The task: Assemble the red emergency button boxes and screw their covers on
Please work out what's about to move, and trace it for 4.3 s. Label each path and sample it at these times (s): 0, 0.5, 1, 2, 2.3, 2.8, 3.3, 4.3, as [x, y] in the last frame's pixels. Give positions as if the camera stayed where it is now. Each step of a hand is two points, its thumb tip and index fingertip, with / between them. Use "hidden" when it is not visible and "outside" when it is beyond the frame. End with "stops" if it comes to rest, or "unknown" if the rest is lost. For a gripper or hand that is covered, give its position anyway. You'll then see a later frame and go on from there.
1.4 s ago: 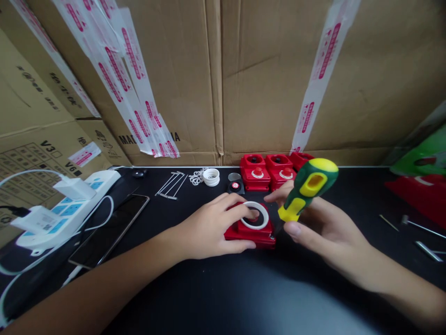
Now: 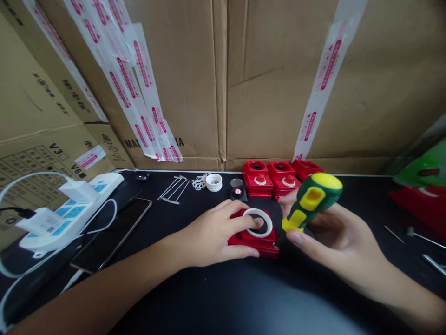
green and yellow screwdriver: [305, 207] [306, 206] [303, 204] [301, 203] [300, 204] [296, 201] [296, 203] [301, 204]
right hand: [281, 241]/[280, 211] [285, 233]/[276, 214] [279, 231]/[277, 210] [285, 239]/[275, 211] [282, 233]/[272, 213] [284, 231]/[285, 215] [290, 225]/[272, 212] [279, 236]/[273, 212]

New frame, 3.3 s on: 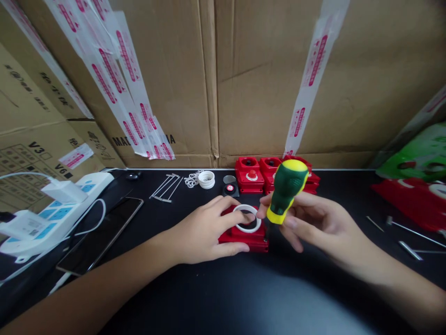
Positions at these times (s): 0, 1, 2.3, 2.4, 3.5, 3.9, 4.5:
green and yellow screwdriver: [283, 197] [287, 197] [285, 198] [283, 198] [290, 193] [297, 190] [305, 186]
right hand: [277, 219]/[260, 207] [267, 229]/[262, 207] [273, 227]/[266, 210] [270, 232]/[269, 224] [277, 224]/[268, 203] [284, 214]/[271, 200] [291, 209]/[280, 195]

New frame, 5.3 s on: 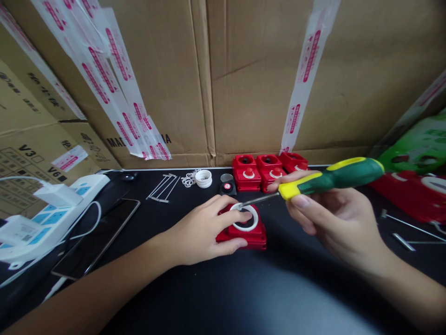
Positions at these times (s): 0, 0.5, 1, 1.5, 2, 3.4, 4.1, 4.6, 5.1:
green and yellow screwdriver: [317, 181] [317, 181] [329, 172] [326, 175] [332, 170] [295, 182] [301, 181] [307, 176] [309, 176]
red button box with white ring: [239, 229] [239, 229] [239, 229] [239, 229] [243, 226] [261, 245] [260, 250] [245, 233] [244, 233]
left hand: [243, 242]/[249, 220] [245, 239]/[256, 217] [206, 183]/[209, 190] [201, 174]/[204, 178] [228, 218]/[234, 206] [234, 266]/[262, 255] [235, 243]/[251, 226] [239, 249]/[230, 228] [241, 256]/[243, 211]
right hand: [291, 196]/[284, 184] [288, 191]/[283, 181] [299, 179]/[296, 170] [298, 185]/[290, 174] [309, 179]/[297, 180] [275, 199]/[272, 199] [283, 191]/[273, 188] [290, 186]/[282, 187] [292, 186]/[283, 188]

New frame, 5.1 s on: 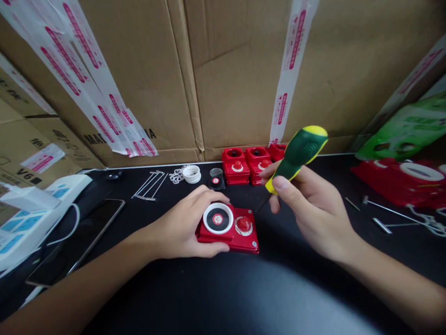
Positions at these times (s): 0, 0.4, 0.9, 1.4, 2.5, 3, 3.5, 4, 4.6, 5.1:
green and yellow screwdriver: [290, 166] [279, 171] [272, 171] [274, 175] [280, 182] [278, 175] [276, 174] [271, 176] [276, 171] [277, 170]
left hand: [226, 250]/[229, 205] [226, 250]/[230, 204] [226, 248]/[232, 205] [227, 248]/[232, 206] [232, 259]/[238, 213] [229, 261]/[236, 208] [229, 261]/[235, 208] [228, 261]/[236, 208] [231, 271]/[238, 211] [232, 266]/[238, 212]
right hand: [273, 177]/[265, 180] [262, 182]/[254, 181] [256, 185]/[258, 192] [246, 198]/[256, 188] [245, 207]/[259, 194] [248, 199]/[262, 194] [252, 198]/[254, 182] [254, 196]/[253, 182] [250, 193]/[255, 183] [247, 196]/[261, 186]

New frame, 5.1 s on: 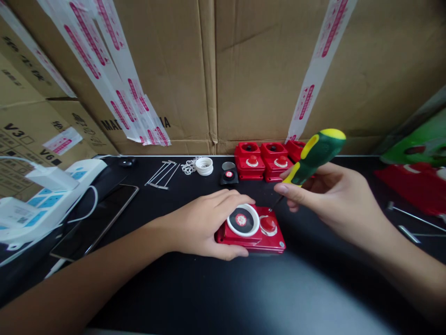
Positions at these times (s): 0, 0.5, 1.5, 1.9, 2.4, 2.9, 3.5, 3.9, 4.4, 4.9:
green and yellow screwdriver: [307, 166] [300, 167] [302, 170] [294, 166] [309, 170] [293, 163] [300, 166] [292, 162] [303, 166] [306, 166]
left hand: [248, 260]/[256, 207] [247, 261]/[257, 207] [247, 261]/[257, 208] [245, 256]/[254, 205] [244, 251]/[252, 205] [243, 249]/[252, 203] [242, 249]/[253, 204] [242, 249]/[253, 204] [240, 249]/[247, 196] [243, 252]/[242, 214]
right hand: [271, 191]/[284, 183] [277, 189]/[279, 183] [271, 200]/[281, 181] [281, 187]/[271, 179] [269, 197]/[278, 179] [278, 184]/[274, 169] [271, 190]/[275, 186] [279, 188]/[282, 170] [271, 191]/[276, 177] [277, 187]/[279, 176]

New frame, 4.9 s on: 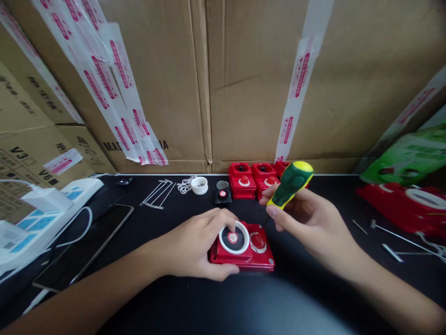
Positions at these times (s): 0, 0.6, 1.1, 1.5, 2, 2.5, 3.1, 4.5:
green and yellow screwdriver: [286, 190] [272, 188] [282, 191] [285, 188] [291, 188] [280, 184] [277, 185] [293, 191]
left hand: [235, 274]/[233, 235] [239, 274]/[232, 233] [238, 272]/[239, 235] [239, 272]/[236, 239] [239, 270]/[238, 241] [237, 268]/[239, 242] [237, 267]/[238, 240] [236, 264]/[235, 236]
right hand: [262, 209]/[265, 198] [265, 207]/[265, 194] [261, 205]/[268, 195] [265, 206]/[273, 198] [262, 203]/[272, 193] [263, 202]/[267, 196] [262, 207]/[268, 189] [262, 203]/[271, 196]

